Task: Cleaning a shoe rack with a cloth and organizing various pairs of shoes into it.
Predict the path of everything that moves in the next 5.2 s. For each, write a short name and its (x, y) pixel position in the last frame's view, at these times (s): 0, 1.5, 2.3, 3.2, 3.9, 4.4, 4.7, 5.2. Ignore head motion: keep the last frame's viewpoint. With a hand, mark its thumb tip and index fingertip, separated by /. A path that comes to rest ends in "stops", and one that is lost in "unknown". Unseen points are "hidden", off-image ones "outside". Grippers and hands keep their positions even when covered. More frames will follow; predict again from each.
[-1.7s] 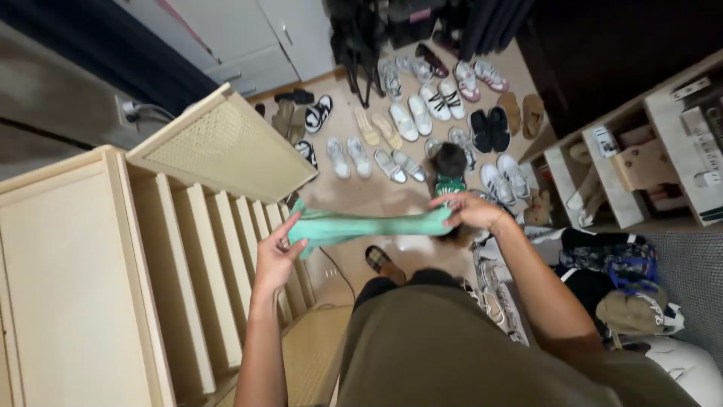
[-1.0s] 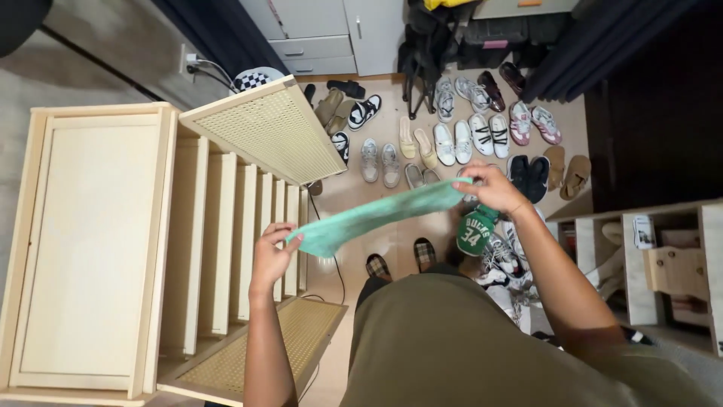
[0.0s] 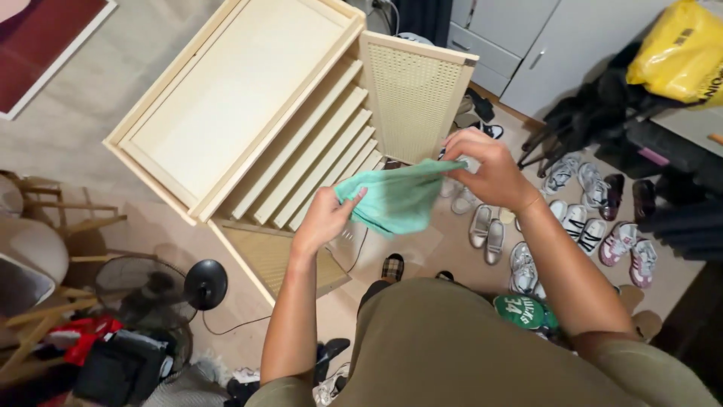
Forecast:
green cleaning cloth: (398, 198) (269, 207) (223, 191) hidden hidden hidden hidden hidden
left hand: (366, 198)/(365, 200) (235, 191)/(213, 169) (264, 149)/(256, 140) (484, 249)/(482, 251) (563, 216)/(560, 220) (546, 250)/(541, 254) (553, 236)/(548, 240) (565, 245)/(561, 249)
right hand: (444, 181)/(447, 168) (309, 228)/(286, 200) (514, 359)/(516, 358) (599, 371)/(594, 372) (611, 305)/(605, 307) (653, 290)/(655, 283) (656, 308)/(661, 305) (600, 312)/(602, 308)

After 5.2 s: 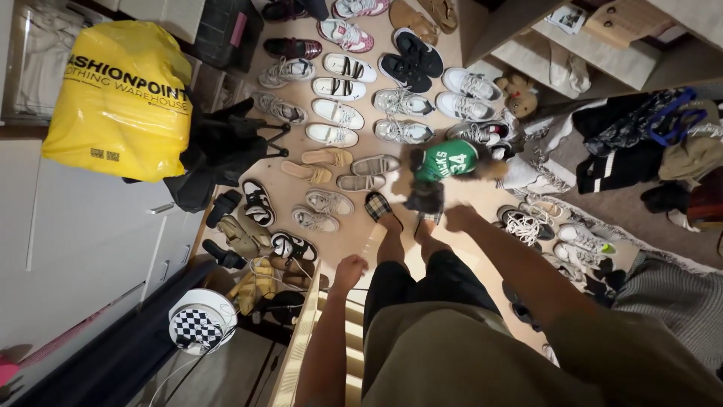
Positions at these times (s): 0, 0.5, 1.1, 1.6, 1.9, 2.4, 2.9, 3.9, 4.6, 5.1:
pair of white lace-up sneakers: (334, 124) (334, 124) (334, 124) (334, 124) (334, 124) (334, 124) (329, 128) (341, 197) (359, 334) (348, 387)
pair of white shoes with black straps: (343, 78) (343, 78) (343, 78) (343, 78) (343, 78) (343, 78) (338, 77) (395, 86) (342, 218) (262, 344)
left hand: (363, 264)/(367, 267) (384, 239)/(386, 235) (358, 233)/(364, 228) (328, 279)/(329, 270) (313, 283)/(313, 273) (324, 155)/(322, 153) (325, 117)/(311, 111) (317, 196)/(320, 203) (327, 395)/(338, 384) outside
right hand: (447, 224)/(445, 212) (484, 242)/(478, 219) (423, 240)/(425, 243) (466, 243)/(464, 241) (432, 214)/(431, 215) (384, 86)/(387, 84) (336, 83)/(322, 67) (381, 104)/(377, 94) (333, 261)/(327, 257) outside

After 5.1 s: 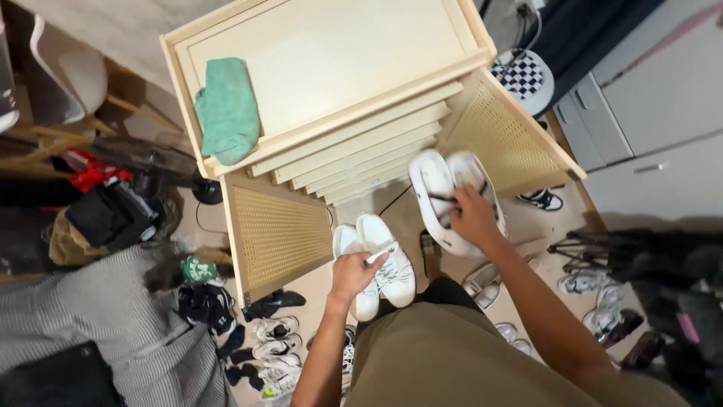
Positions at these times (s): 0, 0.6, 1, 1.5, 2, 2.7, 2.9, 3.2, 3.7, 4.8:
pair of white lace-up sneakers: (374, 266) (394, 287) (393, 286) (373, 258) (355, 236) (350, 240) (350, 238) (349, 239) (353, 222) (361, 148)
pair of white shoes with black straps: (456, 201) (423, 129) (409, 116) (404, 102) (414, 78) (405, 94) (406, 97) (417, 95) hidden hidden
left hand: (388, 260)/(376, 267) (398, 258)/(390, 273) (397, 254)/(388, 269) (381, 235)/(370, 249) (368, 228)/(353, 238) (362, 230)/(349, 239) (361, 228)/(348, 239) (358, 227)/(345, 238) (359, 214)/(346, 224) (349, 141)/(339, 131)
right hand: (456, 210)/(456, 200) (412, 103)/(406, 88) (387, 77)/(385, 60) (404, 80)/(406, 63) (388, 90)/(391, 73) (404, 78)/(412, 66) (413, 88)/(418, 71) (393, 103)/(398, 90) (387, 170)/(389, 163) (372, 144)/(381, 131)

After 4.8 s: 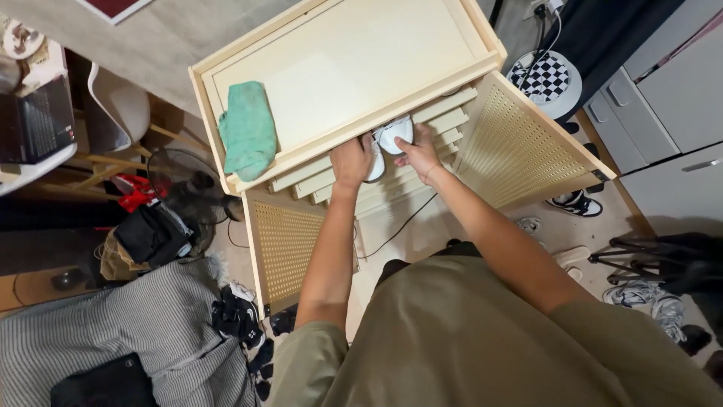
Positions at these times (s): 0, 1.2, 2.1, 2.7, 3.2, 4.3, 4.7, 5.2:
pair of white lace-up sneakers: (383, 147) (370, 134) (367, 135) (368, 139) (400, 117) stops
left hand: (371, 139)/(361, 129) (368, 145)/(351, 127) (365, 144)/(348, 127) (371, 146)/(354, 131) (427, 230)/(426, 230) (479, 323)/(478, 326) (510, 297)/(500, 297) (577, 280)/(565, 277)
right hand: (395, 141)/(405, 128) (379, 137)/(400, 126) (418, 107)/(408, 87) (383, 149)/(381, 123) (469, 259)/(464, 246) outside outside (584, 375)/(583, 363)

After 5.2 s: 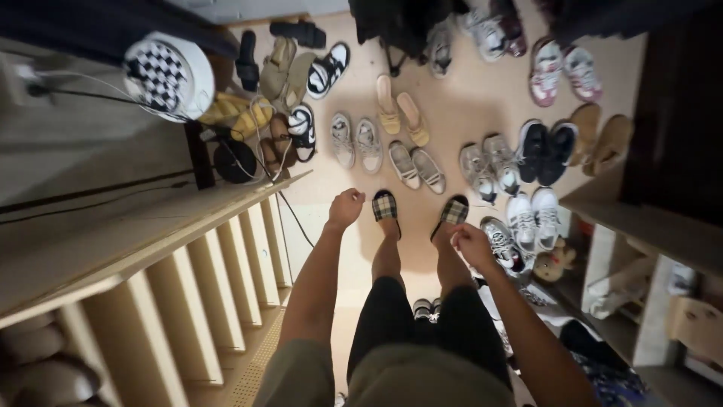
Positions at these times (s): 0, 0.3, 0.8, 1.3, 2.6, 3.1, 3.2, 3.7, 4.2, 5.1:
pair of white lace-up sneakers: (51, 382) (51, 382) (51, 382) (51, 382) (51, 382) (51, 382) (51, 382) (51, 382) (51, 382) (29, 362)
silver loafer: (403, 164) (403, 164) (393, 188) (388, 199) outside outside (92, 403) outside outside hidden
silver loafer: (428, 170) (428, 170) (420, 195) (440, 180) (107, 387) (93, 387) (93, 385) (79, 385) (79, 377) hidden
left hand: (363, 194)/(359, 198) (383, 192)/(381, 192) (413, 202)/(404, 189) (399, 200)/(391, 198) outside outside outside outside outside (40, 387)/(23, 393)
right hand: (459, 240)/(448, 233) (430, 208)/(430, 207) (423, 203)/(423, 201) (428, 200)/(429, 182) outside outside outside outside outside (25, 355)/outside

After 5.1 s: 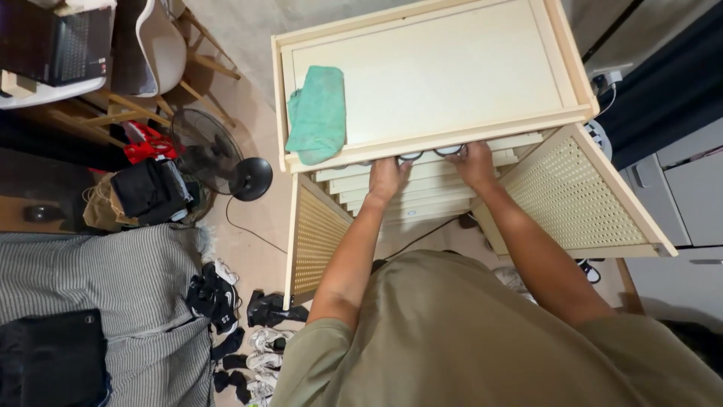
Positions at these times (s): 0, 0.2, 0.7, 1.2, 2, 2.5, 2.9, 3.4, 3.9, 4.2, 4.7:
left hand: (412, 164)/(398, 147) (407, 162)/(393, 151) (387, 158)/(379, 152) (405, 173)/(398, 155) (428, 197)/(427, 169) (505, 399)/(512, 397) (506, 403)/(498, 400) (466, 332)/(455, 332) (546, 382)/(534, 375) (506, 362)/(496, 353) (522, 374)/(510, 365)
right hand: (447, 157)/(458, 141) (454, 153)/(465, 136) (476, 138)/(482, 125) (450, 152)/(467, 132) (520, 389)/(527, 368) outside outside outside outside outside outside

